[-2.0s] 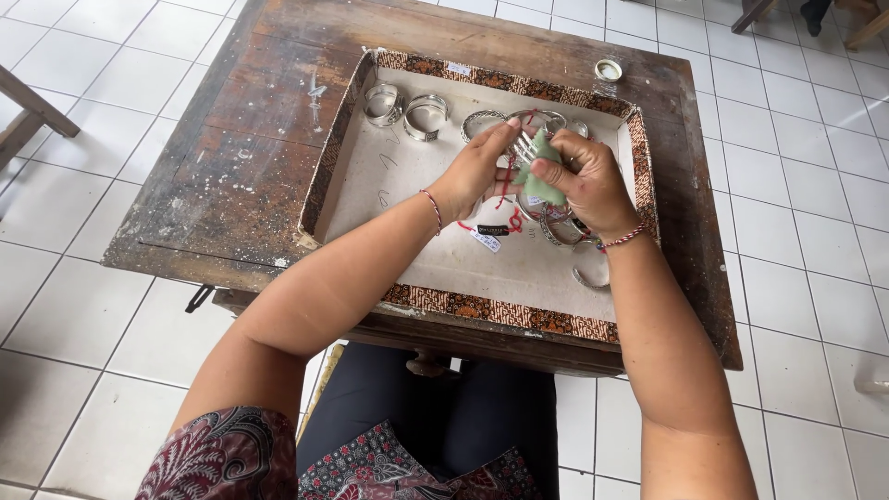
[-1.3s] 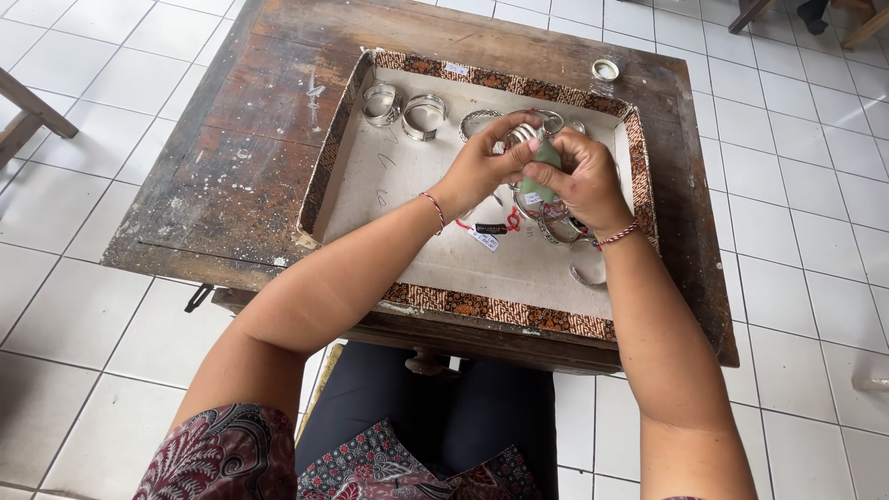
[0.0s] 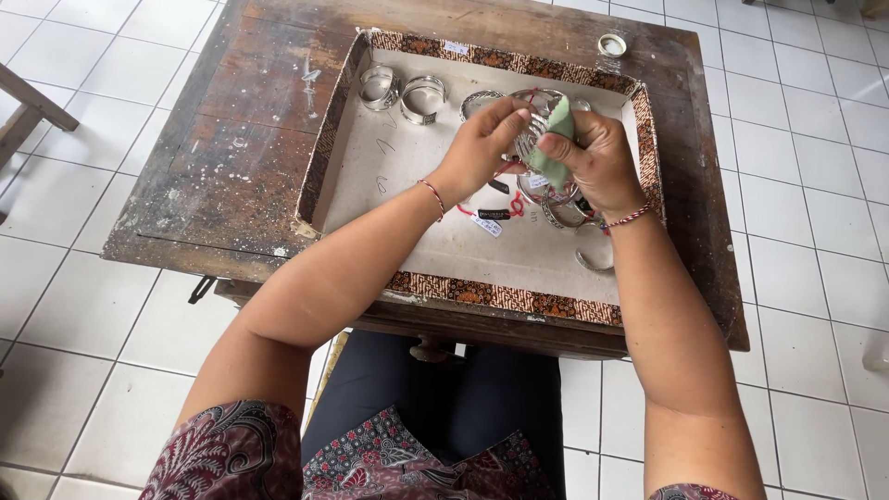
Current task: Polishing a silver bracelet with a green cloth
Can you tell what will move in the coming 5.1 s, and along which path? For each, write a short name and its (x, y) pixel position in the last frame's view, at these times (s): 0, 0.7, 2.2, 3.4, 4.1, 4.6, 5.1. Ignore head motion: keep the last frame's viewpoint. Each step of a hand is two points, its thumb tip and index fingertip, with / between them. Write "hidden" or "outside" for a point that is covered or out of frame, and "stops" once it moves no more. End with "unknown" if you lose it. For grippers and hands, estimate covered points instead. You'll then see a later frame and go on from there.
silver multi-band cuff bracelet: (532, 133) hidden (534, 113) (532, 119) (530, 111) (524, 116) (531, 120)
green polishing cloth: (553, 146) (540, 133) (530, 138) stops
left hand: (528, 112)/(537, 110) (523, 98)/(524, 111) (524, 102)/(529, 99) (521, 99)/(527, 107) (522, 98)/(530, 102) (517, 93)/(531, 109) (527, 103)/(541, 105)
right hand: (538, 130)/(551, 145) (559, 126)/(556, 112) (534, 144)/(541, 145) (541, 133)/(548, 150) (530, 150)/(552, 150) stops

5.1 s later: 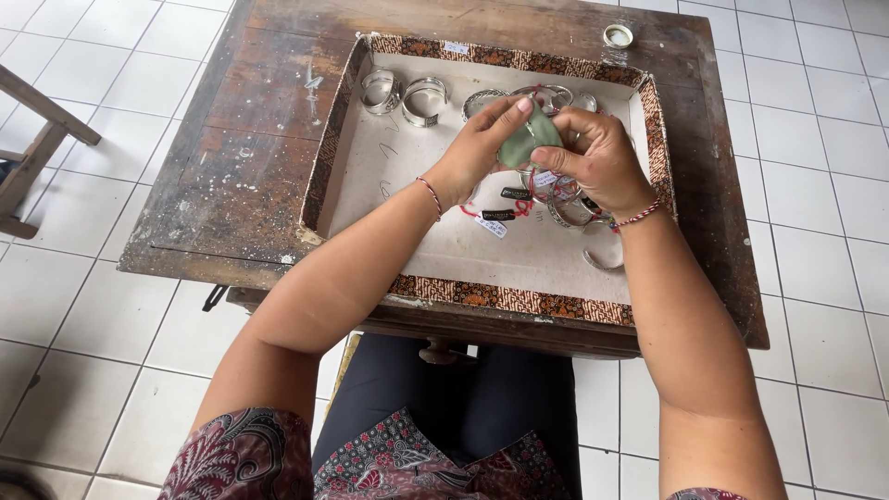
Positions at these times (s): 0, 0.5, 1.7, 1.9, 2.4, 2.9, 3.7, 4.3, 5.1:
silver multi-band cuff bracelet: (532, 119) (537, 123) (517, 99) (523, 105) (532, 116) (527, 108) (537, 114) (520, 113) (532, 115)
green polishing cloth: (529, 137) (547, 121) (527, 129) (539, 136) (539, 146) (525, 148) stops
left hand: (526, 103)/(542, 103) (532, 106)/(531, 91) (518, 108)/(531, 100) (526, 112)/(528, 95) (537, 121)/(542, 103) (509, 90)/(531, 107) (527, 102)/(551, 89) (504, 87)/(526, 109) (518, 97)/(536, 101)
right hand: (531, 155)/(547, 151) (568, 125)/(552, 116) (584, 122)/(540, 131) (536, 134)/(553, 117) (547, 125)/(561, 154) (533, 150)/(545, 159) (542, 135)/(543, 146) (534, 149)/(538, 136) (538, 142)/(539, 144)

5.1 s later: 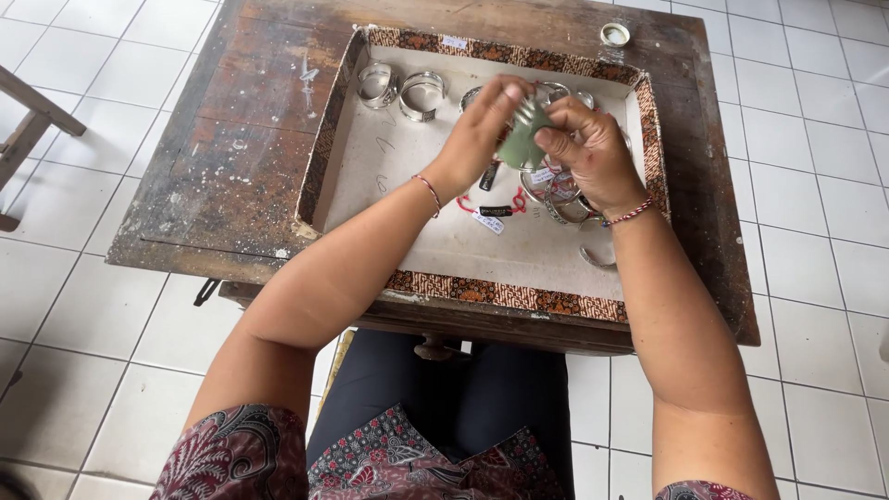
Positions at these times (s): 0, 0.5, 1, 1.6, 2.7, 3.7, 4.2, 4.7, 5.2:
silver multi-band cuff bracelet: (529, 108) (521, 110) (524, 114) (526, 116) (531, 112) (524, 121) (522, 131) (526, 132) (530, 125)
left hand: (516, 90)/(533, 94) (502, 77)/(526, 94) (508, 89)/(530, 97) (536, 120)/(542, 90) (522, 89)/(539, 87) (527, 102)/(524, 102) (518, 99)/(518, 115) (522, 97)/(527, 110) (529, 114)/(533, 121)
right hand: (536, 135)/(536, 137) (539, 131)/(529, 124) (540, 131)/(524, 123) (538, 131)/(524, 117) (544, 126)/(545, 137) (528, 138)/(532, 149) stops

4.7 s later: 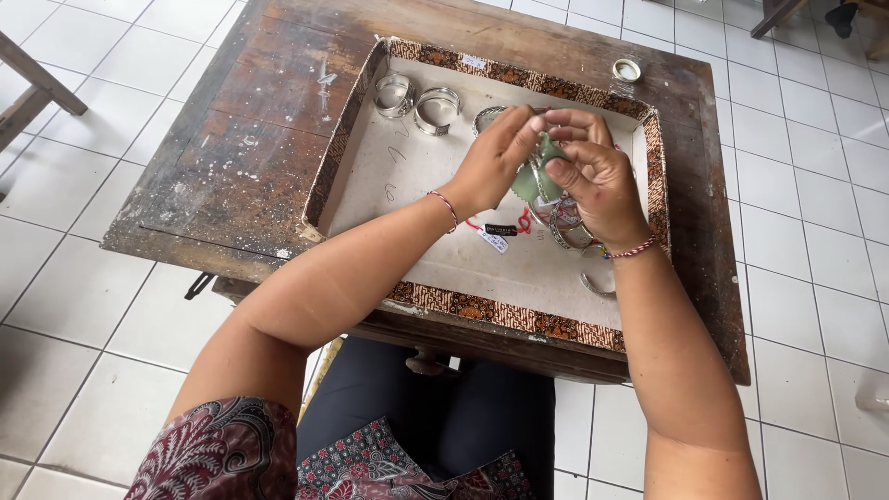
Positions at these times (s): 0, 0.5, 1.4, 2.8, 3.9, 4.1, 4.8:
silver multi-band cuff bracelet: (539, 156) (543, 149) (540, 138) (527, 135) (529, 138) (545, 143) (530, 138)
left hand: (539, 121)/(541, 134) (544, 138)/(546, 145) (547, 135)/(543, 140) (520, 90)/(531, 124) (522, 108)/(531, 128) (547, 135)/(542, 142) (535, 113)/(521, 110)

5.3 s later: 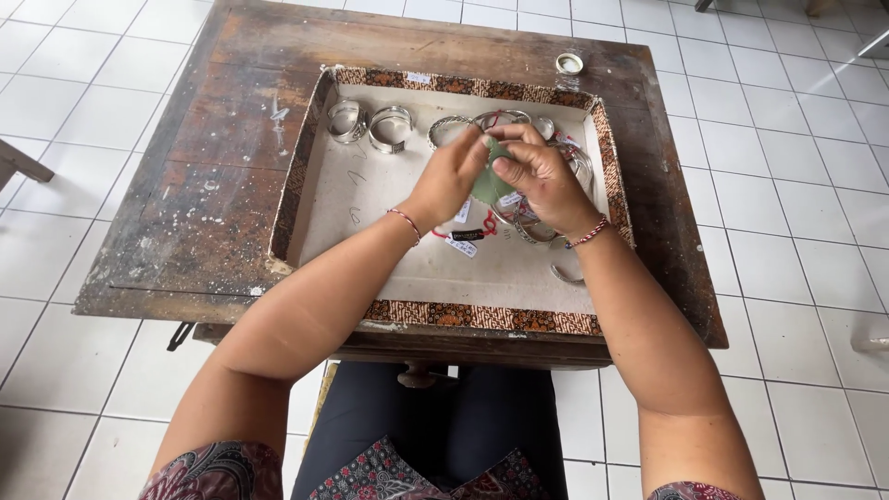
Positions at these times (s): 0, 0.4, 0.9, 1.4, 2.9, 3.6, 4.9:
left hand: (486, 139)/(489, 130) (480, 125)/(485, 126) (493, 145)/(486, 156) (490, 136)/(483, 150) (486, 139)/(489, 146) (493, 127)/(486, 116) (487, 124)/(489, 127)
right hand: (494, 162)/(492, 180) (497, 159)/(484, 170) (497, 161)/(483, 168) (496, 160)/(486, 168) (496, 157)/(482, 151) (492, 158)/(485, 168) (501, 152)/(496, 177)

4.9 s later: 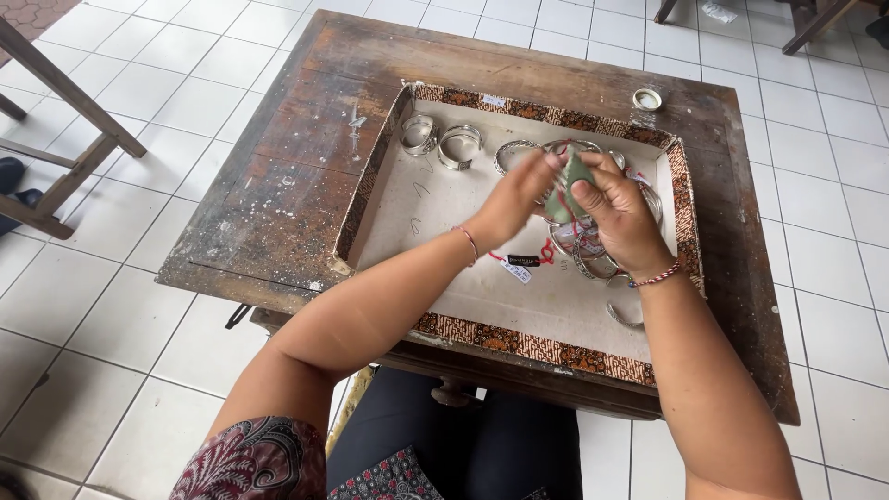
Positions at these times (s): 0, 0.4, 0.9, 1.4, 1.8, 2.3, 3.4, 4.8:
silver multi-band cuff bracelet: (560, 169) (557, 175) (555, 164) (552, 177) (547, 177) (542, 176) (542, 173) (553, 166)
left hand: (563, 154)/(561, 156) (557, 151)/(545, 143) (554, 174)/(558, 180) (546, 155)/(546, 147) (535, 151)/(544, 150) (530, 149)/(541, 157) (525, 145)/(543, 151) (551, 170)/(560, 168)
right hand: (574, 184)/(565, 207) (572, 187)/(557, 203) (566, 192)/(555, 203) (566, 194)/(551, 203) (562, 198)/(551, 200) (561, 197)/(548, 197) (562, 197)/(552, 200) (563, 198)/(555, 216)

